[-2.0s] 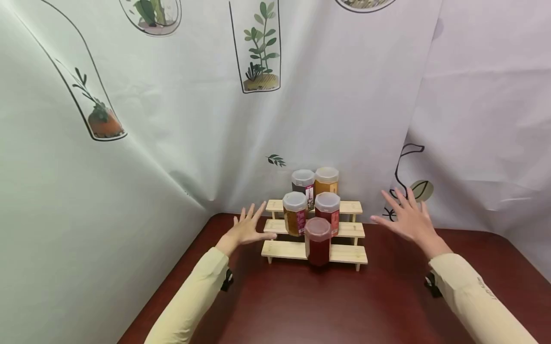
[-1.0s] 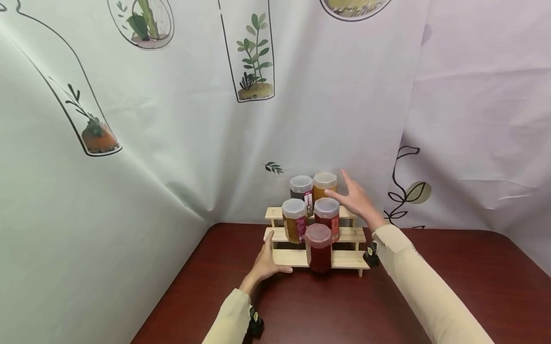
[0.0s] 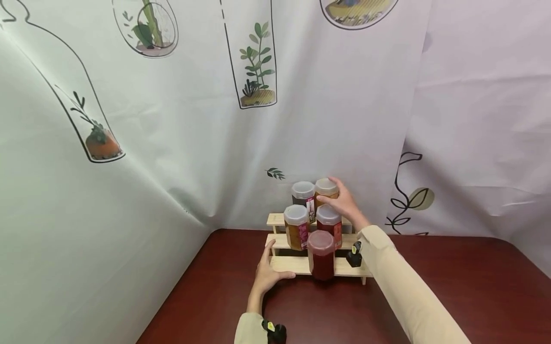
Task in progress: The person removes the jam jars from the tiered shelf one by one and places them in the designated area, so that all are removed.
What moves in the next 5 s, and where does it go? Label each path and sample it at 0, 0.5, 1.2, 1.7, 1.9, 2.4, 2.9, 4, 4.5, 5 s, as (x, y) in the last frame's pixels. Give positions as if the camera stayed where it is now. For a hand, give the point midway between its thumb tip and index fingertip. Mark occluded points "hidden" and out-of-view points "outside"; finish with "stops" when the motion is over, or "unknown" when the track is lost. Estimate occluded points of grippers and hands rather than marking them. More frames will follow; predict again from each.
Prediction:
yellow jam jar with orange label: (326, 191) (326, 192) (338, 191) (363, 186) (378, 189) (397, 205) (394, 221) (384, 233) (384, 232) (381, 229)
right hand: (323, 187) (323, 187) (338, 181) (368, 172) (384, 175) (404, 191) (399, 209) (389, 226) (388, 214) (363, 184)

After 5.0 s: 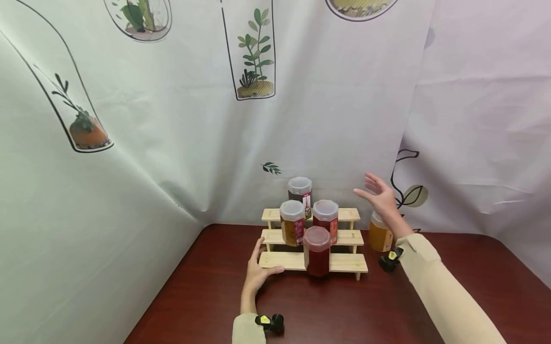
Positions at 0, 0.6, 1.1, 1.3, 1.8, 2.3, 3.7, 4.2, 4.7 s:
dark purple jam jar: (300, 192) (300, 192) (300, 192) (300, 192) (300, 193) (299, 193) (306, 187) (335, 167) (383, 170)
right hand: (361, 181) (316, 173) (302, 177) (299, 178) (297, 184) (297, 185) (307, 174) (339, 150) (389, 152)

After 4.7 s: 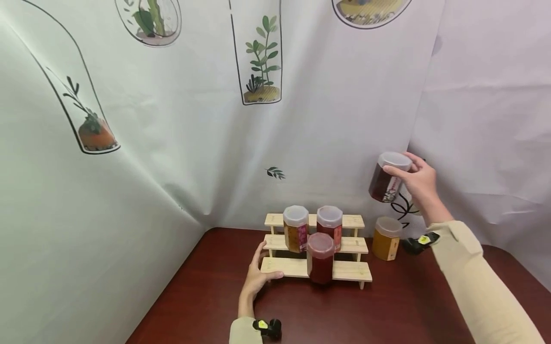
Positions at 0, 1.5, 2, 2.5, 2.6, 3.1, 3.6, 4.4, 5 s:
dark purple jam jar: (389, 177) (428, 236) (426, 242) stops
right hand: (395, 158) (432, 222) (429, 230) (432, 222) (431, 216) (398, 199) (358, 211) (331, 216) (331, 215)

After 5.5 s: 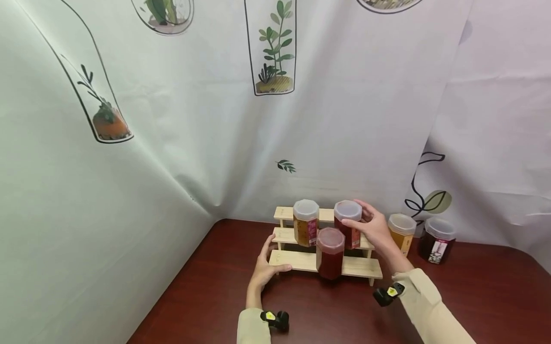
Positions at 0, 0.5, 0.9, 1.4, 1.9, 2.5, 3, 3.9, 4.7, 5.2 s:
red jam jar with red label: (348, 223) (372, 222) (396, 232) (407, 243) (408, 256) stops
right hand: (349, 211) (375, 206) (402, 217) (413, 227) (414, 243) (411, 246) (413, 220) (332, 199) (308, 203) (301, 206)

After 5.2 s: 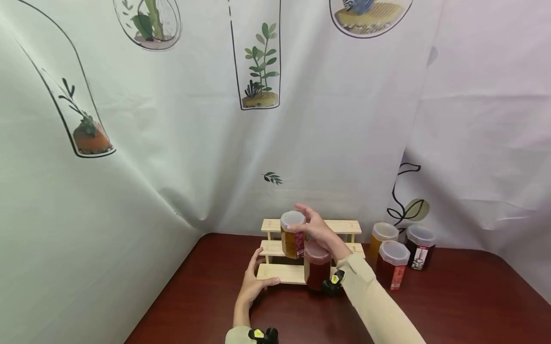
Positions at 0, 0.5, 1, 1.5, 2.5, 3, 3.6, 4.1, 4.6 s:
amber jam jar with purple label: (293, 234) (293, 234) (295, 232) (299, 220) (389, 204) (423, 225) (442, 248) (432, 267) (431, 266)
right hand: (288, 216) (287, 220) (290, 217) (299, 205) (393, 184) (430, 206) (448, 230) (438, 249) (435, 247)

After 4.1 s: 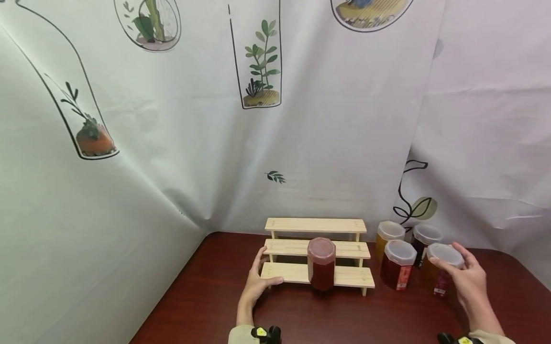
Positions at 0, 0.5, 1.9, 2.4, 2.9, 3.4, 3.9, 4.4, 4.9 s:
red jam jar with pinkish lid: (321, 264) (321, 264) (321, 264) (321, 264) (321, 263) (322, 263) (322, 263) (329, 263) (351, 252)
right hand: (446, 250) (443, 248) (385, 234) (341, 248) (323, 256) (320, 257) (321, 256) (328, 256) (353, 244)

